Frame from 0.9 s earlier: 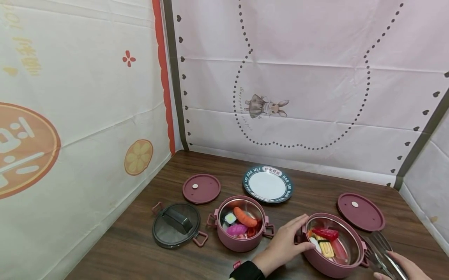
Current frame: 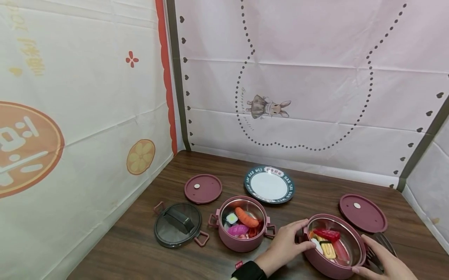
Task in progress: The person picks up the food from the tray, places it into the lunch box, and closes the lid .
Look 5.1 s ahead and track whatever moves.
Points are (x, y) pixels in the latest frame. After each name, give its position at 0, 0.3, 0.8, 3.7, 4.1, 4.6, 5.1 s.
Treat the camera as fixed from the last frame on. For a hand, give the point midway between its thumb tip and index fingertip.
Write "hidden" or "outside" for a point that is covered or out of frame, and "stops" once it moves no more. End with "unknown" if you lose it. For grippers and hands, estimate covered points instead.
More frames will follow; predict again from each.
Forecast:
pink lunch box tier with red and yellow food: (334, 247) (334, 247) (334, 247) (334, 259) stops
pink inner lid with white valve: (363, 213) (363, 213) (363, 213) (341, 240) (337, 240) (337, 240) (334, 239)
left hand: (303, 230) (303, 230) (303, 230) (304, 230) (302, 229) (301, 221) (319, 225)
right hand: (345, 248) (344, 247) (365, 222) (348, 232) (344, 229) (341, 220) (321, 226)

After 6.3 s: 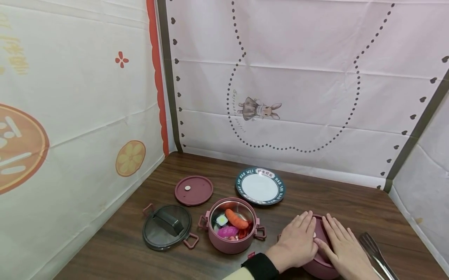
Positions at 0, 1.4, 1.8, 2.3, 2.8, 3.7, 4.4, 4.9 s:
pink inner lid with white valve: (321, 236) (319, 239) (314, 248) stops
right hand: (308, 227) (309, 227) (308, 224) (298, 215) (287, 210) (266, 205) (241, 214) (237, 221)

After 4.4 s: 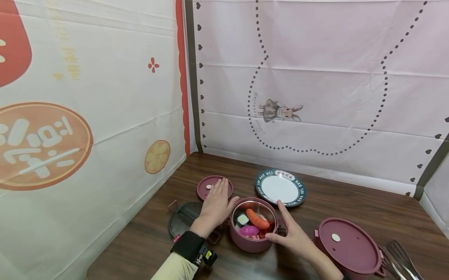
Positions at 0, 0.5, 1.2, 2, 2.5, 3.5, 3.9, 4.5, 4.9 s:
pink inner lid with white valve: (210, 187) (210, 187) (217, 189) (249, 192) (255, 213) (255, 217) stops
left hand: (224, 187) (209, 183) (206, 203) (227, 205) (229, 223) (240, 201) (242, 202) (244, 212) (236, 208)
right hand: (262, 213) (258, 220) (258, 220) (258, 219) (260, 218) (251, 216) stops

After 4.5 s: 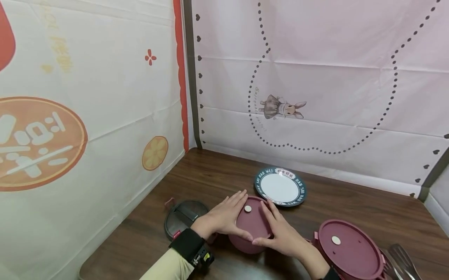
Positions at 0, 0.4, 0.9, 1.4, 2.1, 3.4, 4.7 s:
pink lunch box tier with sausage: (249, 241) (249, 241) (249, 241) (249, 241) (251, 245) (333, 240) (354, 252)
pink inner lid with white valve: (252, 218) (251, 219) (251, 219) (251, 219) (251, 220) (336, 219) (362, 235)
left hand: (241, 213) (233, 208) (187, 211) (194, 213) (224, 216) (298, 211) (320, 224)
right hand: (248, 218) (247, 219) (247, 219) (248, 218) (251, 221) (340, 221) (367, 237)

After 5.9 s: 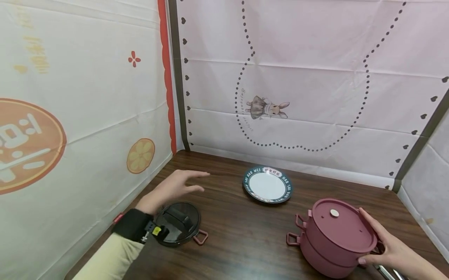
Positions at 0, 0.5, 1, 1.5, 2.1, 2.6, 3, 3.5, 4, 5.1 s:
transparent gray lid with handle and clips: (178, 224) (177, 223) (188, 217) (260, 198) (337, 212) (349, 224) (347, 223) (346, 219) stops
left hand: (199, 182) (176, 213) (183, 210) (253, 190) (331, 200) (344, 212) (344, 206) (313, 201) (308, 201) (307, 219)
right hand: (347, 227) (347, 227) (348, 228) (348, 228) (365, 232) (373, 225) (359, 215) (357, 216) (361, 215) (358, 225)

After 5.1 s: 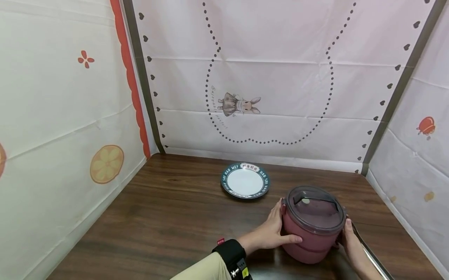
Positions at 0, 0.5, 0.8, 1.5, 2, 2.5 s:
pink lunch box tier with red and yellow food: (307, 254) (307, 254) (303, 254) (300, 254) (298, 254) (291, 256)
pink lunch box tier with sausage: (311, 235) (310, 234) (306, 235) (303, 235) (301, 235) (295, 237)
pink inner lid with white valve: (314, 211) (314, 211) (309, 212) (306, 212) (304, 212) (298, 214)
transparent gray lid with handle and clips: (315, 208) (315, 208) (310, 209) (306, 210) (305, 210) (299, 212)

